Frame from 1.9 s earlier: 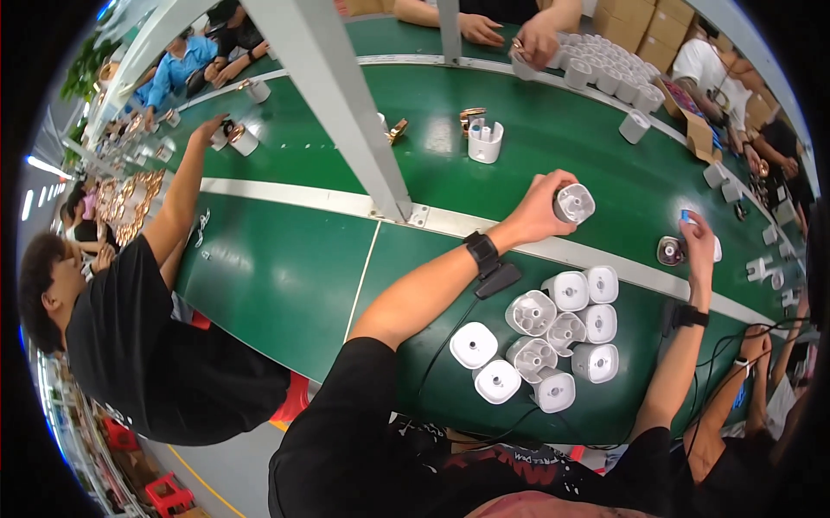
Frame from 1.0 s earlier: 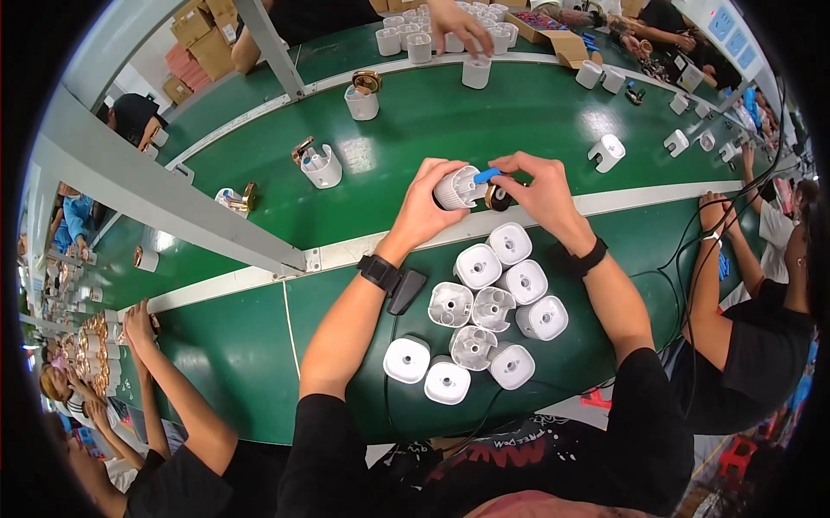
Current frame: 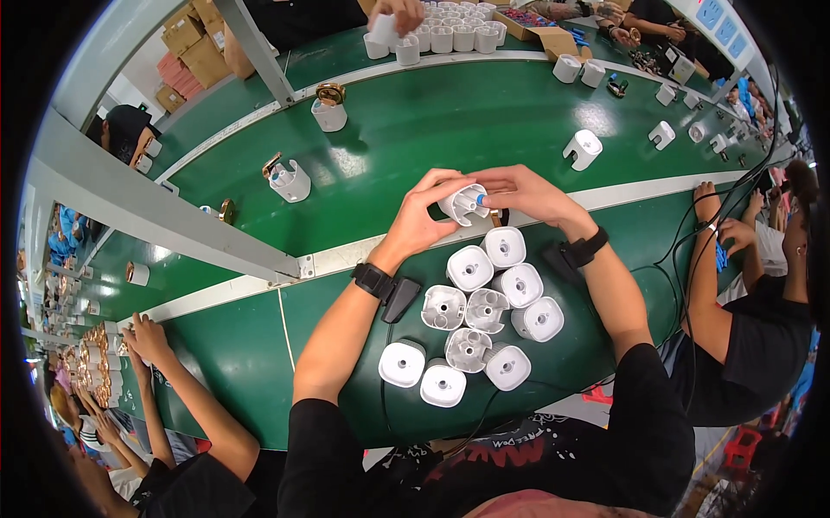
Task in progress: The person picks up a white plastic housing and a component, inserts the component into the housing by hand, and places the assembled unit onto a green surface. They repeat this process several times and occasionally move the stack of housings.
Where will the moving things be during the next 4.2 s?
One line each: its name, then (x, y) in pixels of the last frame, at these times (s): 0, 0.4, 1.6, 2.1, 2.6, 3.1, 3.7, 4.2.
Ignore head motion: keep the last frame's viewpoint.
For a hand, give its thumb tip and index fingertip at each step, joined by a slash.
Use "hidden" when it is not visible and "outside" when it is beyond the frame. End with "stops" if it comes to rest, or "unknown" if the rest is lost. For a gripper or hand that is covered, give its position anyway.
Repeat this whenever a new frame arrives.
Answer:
white plastic housing: (463, 203) (467, 202) (431, 168) (403, 161) (355, 190) stops
gold cap component with blue battery: (497, 214) (506, 217) (466, 180) (438, 148) (393, 175) stops
white plastic housing: (582, 149) (582, 149) (559, 153) (502, 176) (490, 210) (491, 200) stops
white plastic housing: (402, 364) (402, 364) (402, 364) (402, 364) (402, 364) (402, 364) (402, 364) (482, 318)
white plastic housing: (442, 385) (442, 385) (442, 385) (442, 385) (442, 385) (442, 385) (442, 385) (496, 356)
white plastic housing: (468, 350) (468, 350) (468, 350) (468, 350) (468, 350) (468, 350) (468, 350) (523, 319)
white plastic housing: (486, 310) (486, 310) (486, 310) (486, 310) (486, 310) (486, 310) (486, 310) (519, 276)
white plastic housing: (507, 366) (507, 366) (507, 366) (507, 366) (507, 366) (507, 366) (507, 366) (537, 357)
white plastic housing: (504, 247) (504, 247) (504, 247) (504, 247) (504, 247) (504, 247) (504, 247) (537, 246)
white plastic housing: (520, 285) (520, 285) (520, 285) (520, 285) (520, 285) (520, 285) (520, 285) (550, 286)
white plastic housing: (538, 319) (538, 319) (538, 319) (538, 319) (538, 319) (538, 319) (538, 319) (557, 323)
left hand: (461, 226)/(474, 181) (463, 225)/(478, 181) (427, 187)/(400, 156) (400, 177)/(365, 148) (429, 183)/(432, 177) (435, 190)/(435, 182) (449, 416)/(415, 336) (511, 373)/(507, 310)
right hand: (484, 200)/(469, 181) (487, 203)/(471, 186) (552, 163)/(564, 134) (506, 190)/(501, 165) (503, 211)/(482, 181) (519, 191)/(487, 179) (552, 348)/(514, 231) (547, 345)/(535, 289)

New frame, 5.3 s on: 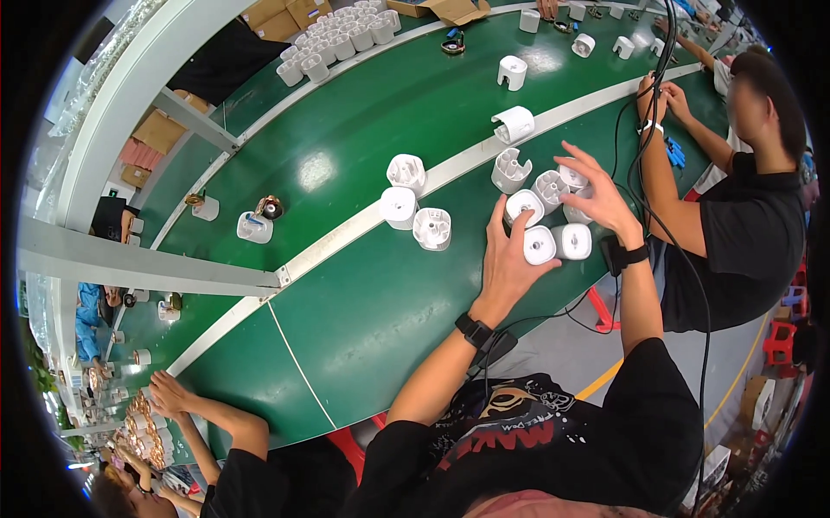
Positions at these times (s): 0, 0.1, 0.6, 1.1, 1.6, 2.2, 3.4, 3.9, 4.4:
white plastic housing: (406, 172) (406, 172) (406, 172) (406, 172) (406, 172) (406, 172) (391, 190) (386, 183) (379, 184)
white plastic housing: (432, 228) (432, 228) (432, 228) (432, 228) (459, 228) (515, 207) stops
white plastic housing: (398, 206) (398, 206) (398, 206) (398, 206) (434, 199) (497, 179) stops
white plastic housing: (514, 124) (514, 124) (530, 129) (546, 145) stops
left hand: (551, 265)/(528, 210) (551, 268)/(526, 209) (553, 276)/(530, 209) (541, 270)/(511, 220) (476, 233)/(450, 200) (460, 190)/(421, 155) (411, 202)/(383, 167) (397, 196)/(377, 166) (393, 194)/(370, 163)
right hand: (567, 197)/(558, 159) (562, 174)/(555, 137) (528, 129)/(523, 119) (552, 131)/(543, 119) (526, 265)/(517, 244) (428, 277)/(426, 271) (396, 174)/(390, 171) (395, 166)/(390, 166) (390, 169)/(382, 166)

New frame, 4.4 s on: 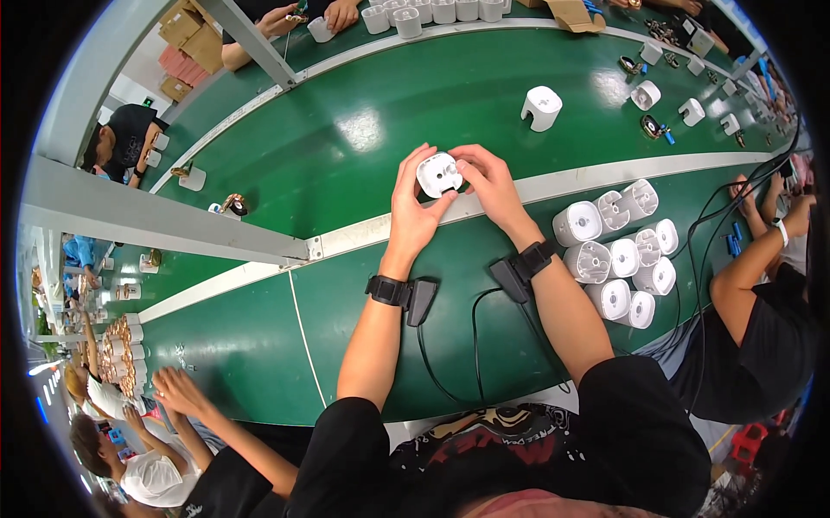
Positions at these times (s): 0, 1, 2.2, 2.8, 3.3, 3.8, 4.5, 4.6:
white plastic housing: (438, 175) (449, 177) (437, 172) (438, 170) (434, 170) (421, 166) stops
white plastic housing: (541, 107) (541, 107) (538, 136) (531, 151) (554, 156) (570, 161) (602, 181) (603, 181)
left hand: (454, 193)/(438, 149) (449, 186)/(446, 156) (439, 176)/(429, 155) (441, 173)/(432, 153) (439, 171)/(429, 153) (417, 165)/(406, 150) stops
right hand: (459, 164)/(450, 156) (467, 159)/(464, 152) (531, 144)/(526, 144) (532, 161)/(539, 159) (536, 164)/(543, 145) (450, 174)/(451, 160) (531, 140)/(588, 144) (527, 140)/(583, 141)

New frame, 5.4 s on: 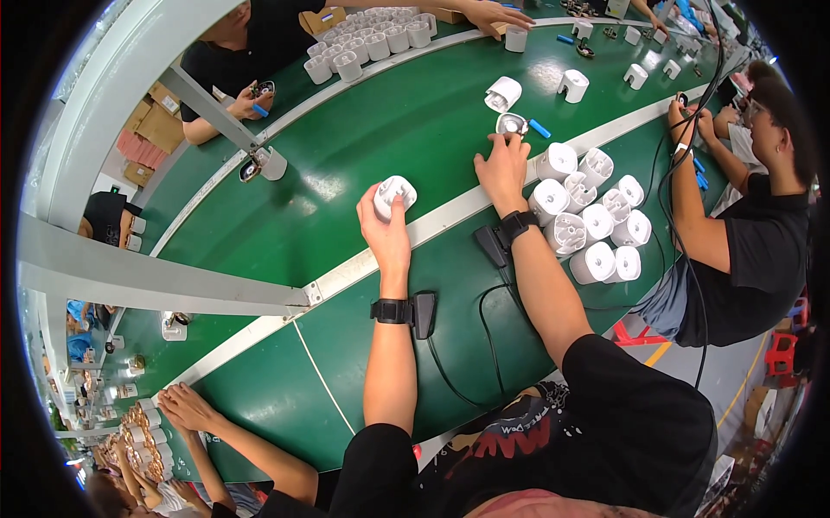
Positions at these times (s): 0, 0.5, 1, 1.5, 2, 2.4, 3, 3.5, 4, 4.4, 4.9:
white plastic housing: (394, 197) (399, 196) (397, 197) (398, 195) (398, 197) (396, 199) (396, 200) (395, 198) (376, 201) (307, 226) (298, 236)
gold cap component with blue battery: (512, 126) (491, 134) (462, 135) (453, 143) (440, 145) (456, 162) (451, 169) (423, 172) (408, 181) (304, 206) (301, 212)
white plastic housing: (502, 93) (502, 93) (502, 93) (502, 93) (502, 93) (502, 93) (502, 93) (502, 93) (502, 93) (502, 93) (422, 136)
left hand: (395, 195)/(379, 185) (400, 195)/(385, 184) (400, 194)/(386, 183) (401, 193)/(387, 182) (415, 210)/(390, 182) (412, 213)/(381, 186) (412, 214)/(385, 186) (409, 213)/(378, 188) (398, 209)/(367, 193) (329, 225)/(292, 232) (321, 234)/(283, 237)
right hand: (481, 155)/(494, 135) (481, 149)/(491, 130) (452, 167)/(451, 151) (476, 155)/(481, 140) (448, 150)/(436, 151) (420, 173)/(422, 166) (419, 182)/(426, 173) (410, 184)/(407, 181) (398, 209)/(391, 206) (425, 179)/(419, 145) (431, 162)/(440, 134)

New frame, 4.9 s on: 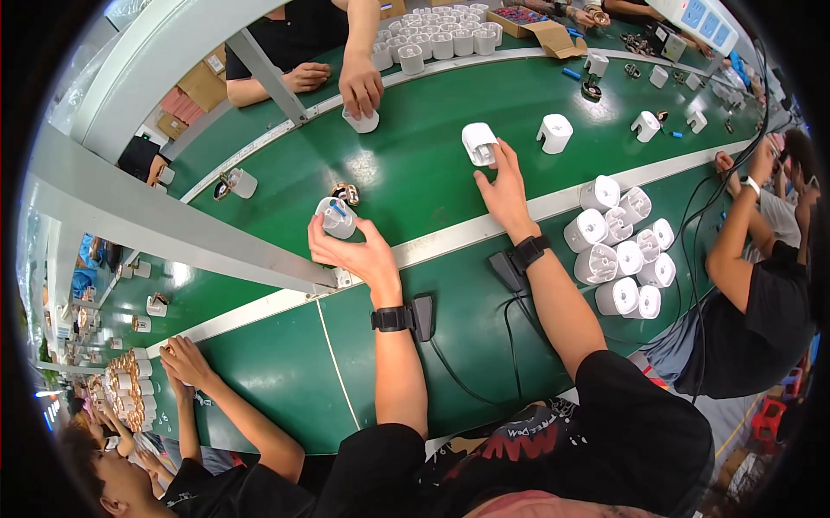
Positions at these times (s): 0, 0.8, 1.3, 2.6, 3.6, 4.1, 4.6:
white plastic housing: (336, 218) (312, 229) (312, 229) (312, 229) (312, 229) hidden hidden
gold cap component with blue battery: (344, 194) (281, 230) stops
white plastic housing: (480, 144) (427, 203) (423, 207) hidden (440, 201) stops
white plastic housing: (554, 133) (554, 133) (526, 140) (361, 296) stops
left hand: (359, 219)/(320, 215) (449, 219)/(410, 193) (449, 219)/(409, 197) unknown
right hand: (478, 171)/(491, 144) (500, 165)/(502, 148) (521, 158)/(531, 144) (487, 186)/(487, 185) (462, 194)/(460, 196) stops

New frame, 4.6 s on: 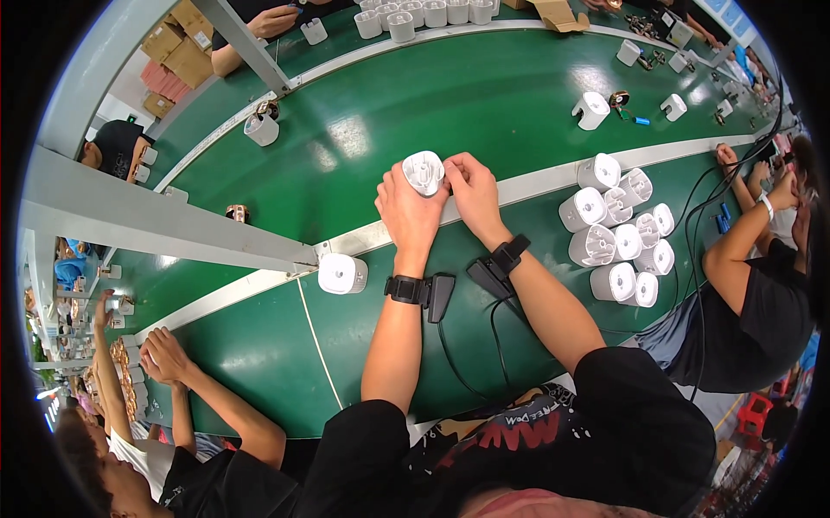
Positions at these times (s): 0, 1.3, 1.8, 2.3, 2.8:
white plastic housing: (591, 110) (591, 110) (560, 112) (535, 111) (338, 237)
right hand: (447, 163)/(445, 167) (501, 136)/(521, 116) (541, 127)/(569, 110) (532, 126)/(544, 122) (370, 232)/(372, 224)

